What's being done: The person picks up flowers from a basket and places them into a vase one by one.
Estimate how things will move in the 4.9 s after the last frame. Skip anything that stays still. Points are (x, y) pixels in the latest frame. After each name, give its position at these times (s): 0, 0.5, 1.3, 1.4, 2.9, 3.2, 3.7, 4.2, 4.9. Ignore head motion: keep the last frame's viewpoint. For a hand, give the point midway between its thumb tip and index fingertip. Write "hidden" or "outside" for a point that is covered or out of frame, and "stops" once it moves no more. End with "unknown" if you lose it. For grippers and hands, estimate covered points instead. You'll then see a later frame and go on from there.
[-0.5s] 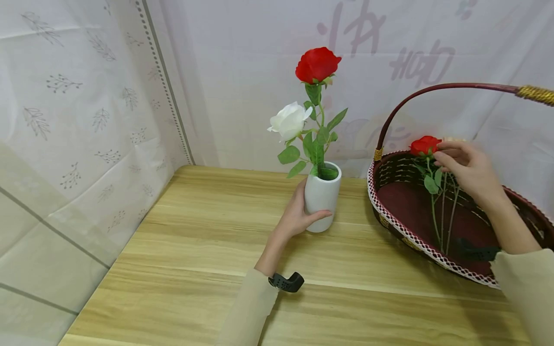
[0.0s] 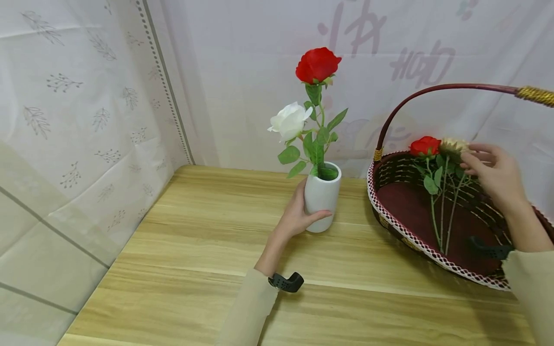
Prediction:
small dark red rose: (461, 181) (461, 181) (463, 177) (464, 177) (483, 173) (487, 167) (489, 157) (481, 149) (438, 156)
right hand: (462, 152) (482, 163) (460, 190) (459, 191) (466, 183) (470, 176) (474, 161) (463, 155) (428, 167)

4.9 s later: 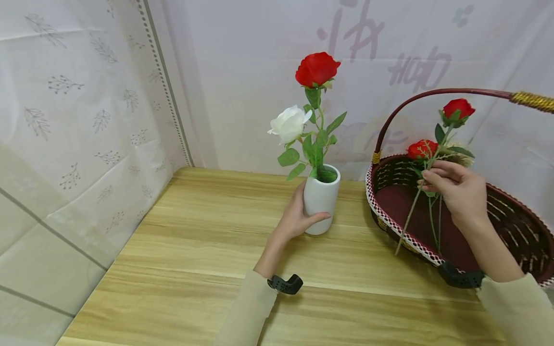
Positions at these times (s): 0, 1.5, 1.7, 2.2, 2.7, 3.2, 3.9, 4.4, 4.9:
small dark red rose: (435, 157) (396, 108) (403, 89) (414, 68) (387, 85) (368, 103) (352, 123) (351, 126) (343, 132)
right hand: (425, 170) (380, 130) (383, 114) (387, 94) (363, 114) (346, 135) (334, 155) (334, 158) (330, 163)

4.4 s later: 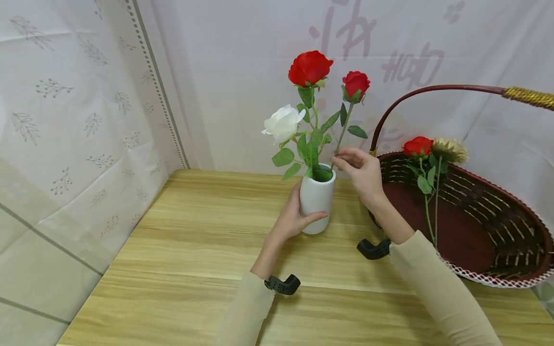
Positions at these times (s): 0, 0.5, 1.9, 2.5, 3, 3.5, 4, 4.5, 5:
small dark red rose: (345, 125) (337, 130) (336, 137) stops
right hand: (329, 157) (325, 162) (328, 166) (343, 168) (366, 161) (398, 152) (426, 151) unknown

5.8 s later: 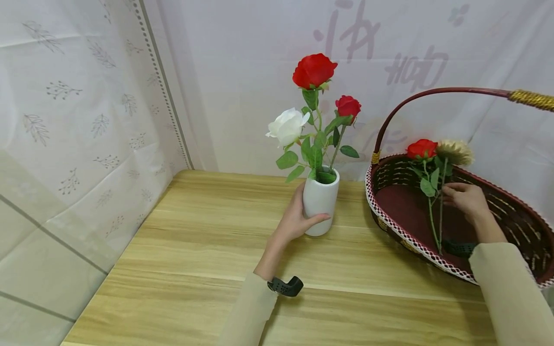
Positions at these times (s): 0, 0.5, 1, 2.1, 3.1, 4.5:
cream sunflower: (444, 175) (452, 176) (460, 176) (473, 151) hidden (407, 136)
right hand: (439, 186) (445, 186) (453, 179) (468, 150) (439, 155) (396, 144)

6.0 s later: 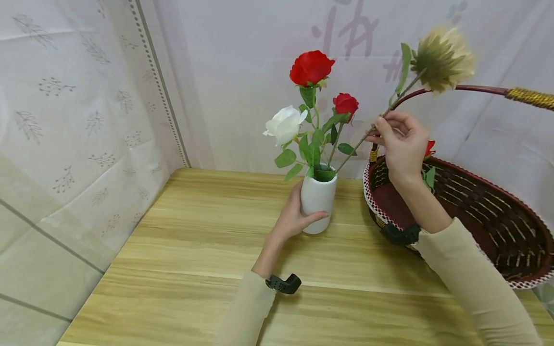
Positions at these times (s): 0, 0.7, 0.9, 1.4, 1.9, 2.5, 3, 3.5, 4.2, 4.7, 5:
cream sunflower: (389, 110) (366, 129) (364, 133) (358, 138) (352, 144) stops
right hand: (374, 119) (349, 144) (344, 149) (337, 159) (330, 164) (328, 166) (330, 166) (336, 167) (367, 163) (399, 153) (413, 154)

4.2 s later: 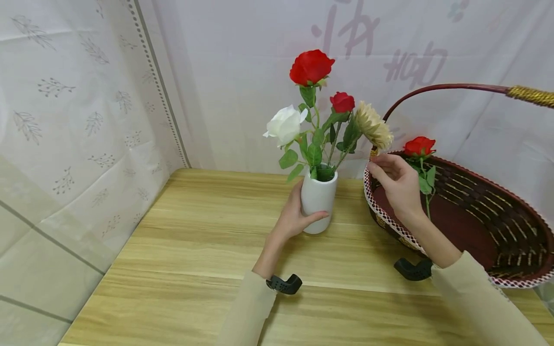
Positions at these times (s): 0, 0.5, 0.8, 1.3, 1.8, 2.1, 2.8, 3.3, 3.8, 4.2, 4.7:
bright red open rose: (425, 179) (425, 179) (425, 179) (425, 179) (425, 179) (425, 179) (421, 179) (420, 179) (423, 175) (433, 168) (447, 157)
right hand: (367, 163) (399, 152) (414, 153) (433, 157) (440, 171) (438, 180) (428, 193) (420, 194) (422, 191) (429, 181) (439, 165)

